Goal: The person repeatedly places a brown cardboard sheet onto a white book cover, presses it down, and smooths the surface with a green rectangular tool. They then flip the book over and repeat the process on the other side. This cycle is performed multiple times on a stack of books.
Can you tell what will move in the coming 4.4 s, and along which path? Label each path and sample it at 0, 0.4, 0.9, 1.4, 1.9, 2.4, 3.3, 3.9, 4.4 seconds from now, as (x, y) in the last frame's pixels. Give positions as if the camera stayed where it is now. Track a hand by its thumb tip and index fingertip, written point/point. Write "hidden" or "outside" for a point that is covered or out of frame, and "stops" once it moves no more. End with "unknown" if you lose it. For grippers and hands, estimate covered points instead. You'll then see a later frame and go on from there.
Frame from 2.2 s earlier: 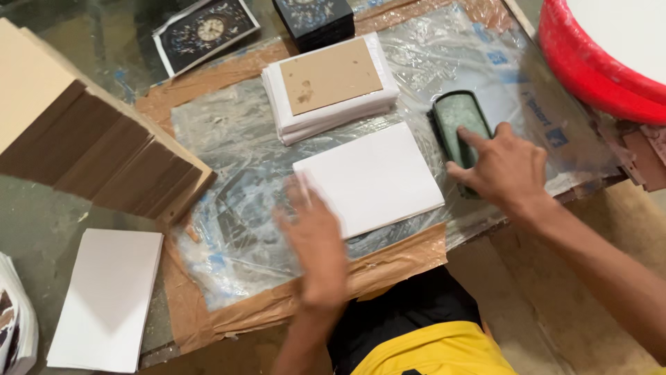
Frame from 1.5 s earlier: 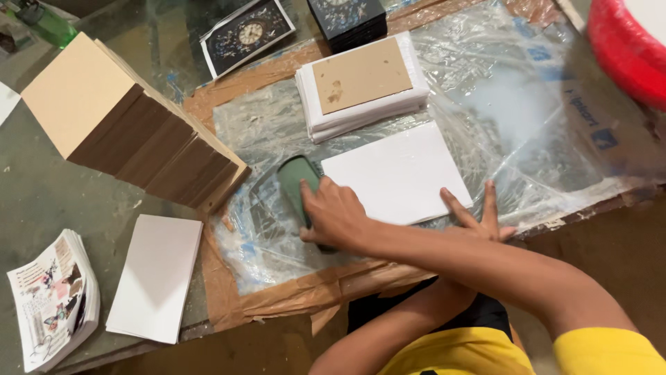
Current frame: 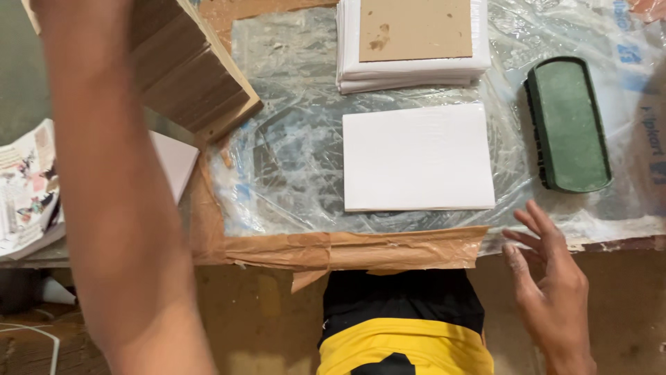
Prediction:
brown cardboard sheet: hidden hidden (394, 149) (397, 137) (396, 143) (402, 148) (411, 160) (409, 163) (405, 162)
right hand: (506, 249)/(531, 201) (503, 248)/(511, 207) (475, 189)/(470, 168) (471, 199)/(464, 169) (455, 200)/(457, 174) (462, 202)/(456, 175) (418, 190)/(408, 163) (406, 190)/(407, 162) (399, 191)/(404, 164)

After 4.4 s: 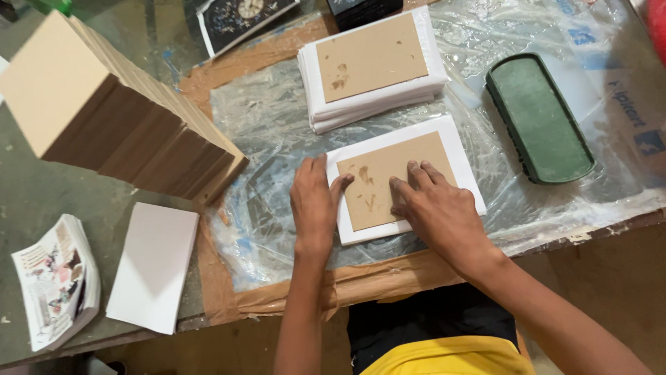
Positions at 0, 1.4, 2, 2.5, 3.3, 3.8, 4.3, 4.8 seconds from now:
green rectangular brush: (540, 119) (540, 119) (523, 123) (388, 162) (307, 192) (513, 93) (533, 105) (533, 105)
brown cardboard sheet: (398, 181) (368, 50) (362, 58) stops
brown cardboard sheet: (54, 83) (54, 83) (54, 83) (54, 83) (54, 83) (54, 83) (278, 144) (388, 174)
white cover sheet: (404, 180) (371, 53) (364, 62) stops
left hand: (350, 178)/(324, 158) (327, 75)/(295, 44) (343, 220)/(335, 174) (343, 222)/(336, 177) (491, 249)/(498, 217) (99, 86)/(60, 94) unknown
right hand: (399, 210)/(398, 184) (550, 202)/(549, 177) (496, 137)/(536, 93) (377, 190)/(384, 136) (295, 217)/(310, 161) (470, 140)/(490, 92) (450, 201)/(442, 174) (451, 193)/(455, 173)

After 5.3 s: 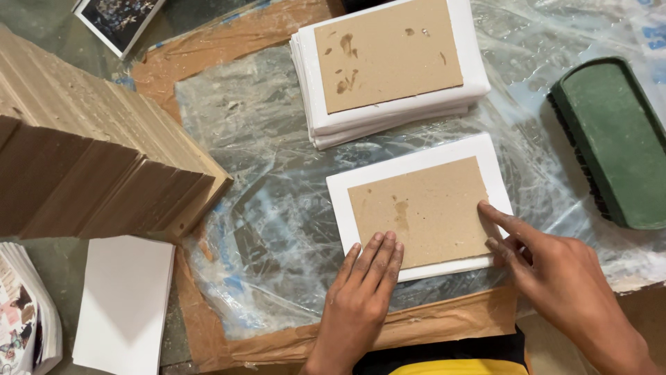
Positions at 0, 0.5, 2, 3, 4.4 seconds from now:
green rectangular brush: (616, 143) (616, 143) (616, 143) outside (573, 149)
brown cardboard sheet: (421, 216) (415, 216) (424, 200) (384, 45) (384, 45)
white cover sheet: (420, 210) (420, 210) (424, 198) (386, 50) (386, 50)
left hand: (384, 282)/(397, 244) (358, 214)/(324, 173) (384, 233)/(340, 174) (362, 252)/(348, 186) (458, 266)/(475, 213)
right hand: (501, 252)/(488, 205) (430, 243)/(421, 205) (457, 241)/(459, 206) (619, 192)/outside (554, 194)/(590, 139)

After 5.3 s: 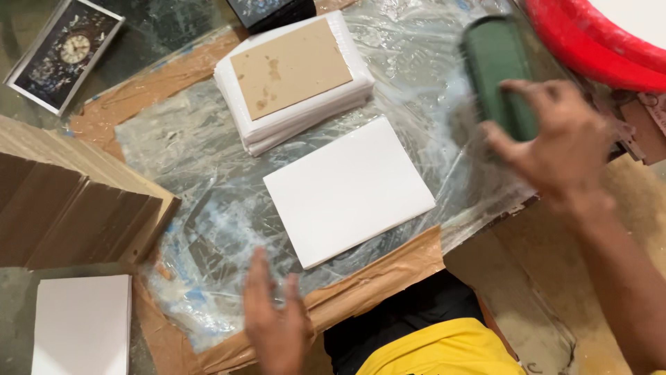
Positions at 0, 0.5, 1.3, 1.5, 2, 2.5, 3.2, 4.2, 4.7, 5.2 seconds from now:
green rectangular brush: (502, 78) (505, 93) stops
brown cardboard sheet: outside outside outside outside outside outside hidden (334, 188) (343, 189) (341, 191)
left hand: (299, 278)/(265, 246) (296, 248)/(257, 225) (292, 255)/(261, 234) (302, 267)/(269, 245) (308, 268)/(269, 247) outside unknown
right hand: (473, 138)/(498, 90) (426, 178)/(419, 149) (433, 180)/(423, 154) (434, 190)/(424, 165) (435, 194)/(426, 175) (467, 209)/(464, 173) (429, 222)/(418, 193) (408, 198)/(396, 179) (351, 225)/(345, 196) (350, 224)/(345, 195)

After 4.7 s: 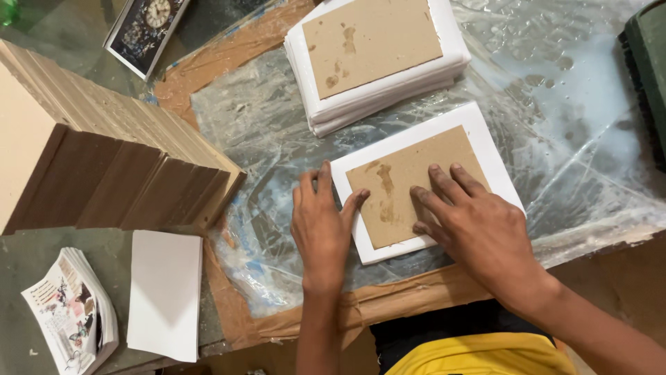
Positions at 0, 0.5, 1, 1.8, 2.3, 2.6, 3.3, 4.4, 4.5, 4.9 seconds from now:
brown cardboard sheet: (419, 187) (415, 186) (420, 188) (416, 191) (417, 187) (416, 189) (415, 171) (381, 24) (371, 22) (373, 15)
white cover sheet: (425, 183) (425, 183) (425, 183) (419, 183) (421, 180) (425, 180) (423, 172) (385, 26) (375, 23) (378, 20)
left hand: (366, 193)/(325, 163) (365, 190)/(329, 171) (363, 189)/(326, 166) (370, 208)/(336, 189) (358, 210)/(346, 202) (388, 226)/(341, 182) (361, 232)/(322, 184) (346, 87)/(297, 34) (336, 69)/(299, 36) (345, 186)/(309, 151)
right hand: (419, 224)/(419, 191) (418, 222)/(418, 189) (419, 225)/(420, 190) (418, 226)/(417, 191) (418, 225)/(419, 187) (425, 223)/(424, 184) (474, 251)/(456, 227) (447, 37)/outside (434, 19)/outside (500, 159)/(512, 108)

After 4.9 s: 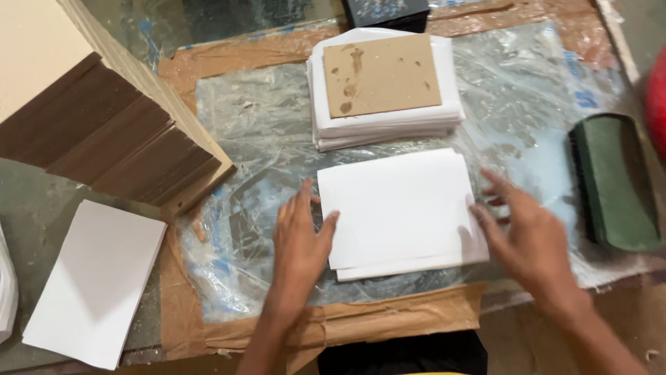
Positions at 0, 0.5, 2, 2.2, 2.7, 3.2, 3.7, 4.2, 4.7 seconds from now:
green rectangular brush: (616, 182) (616, 182) (514, 163) (585, 172) (479, 204) (374, 214) (530, 124) (577, 142) (577, 142)
left hand: (336, 212)/(307, 173) (350, 238)/(323, 194) (357, 236)/(338, 200) (357, 236)/(338, 201) (348, 237)/(335, 202) (500, 305)/(508, 270) (474, 344)/(473, 293) (389, 300)/(384, 262) (405, 303)/(402, 269)
right hand: (474, 211)/(485, 172) (472, 253)/(489, 214) (506, 189)/(541, 151) (537, 202)/(574, 162) (450, 229)/(475, 187) (355, 251)/(385, 188) (485, 169)/(518, 127) outside outside

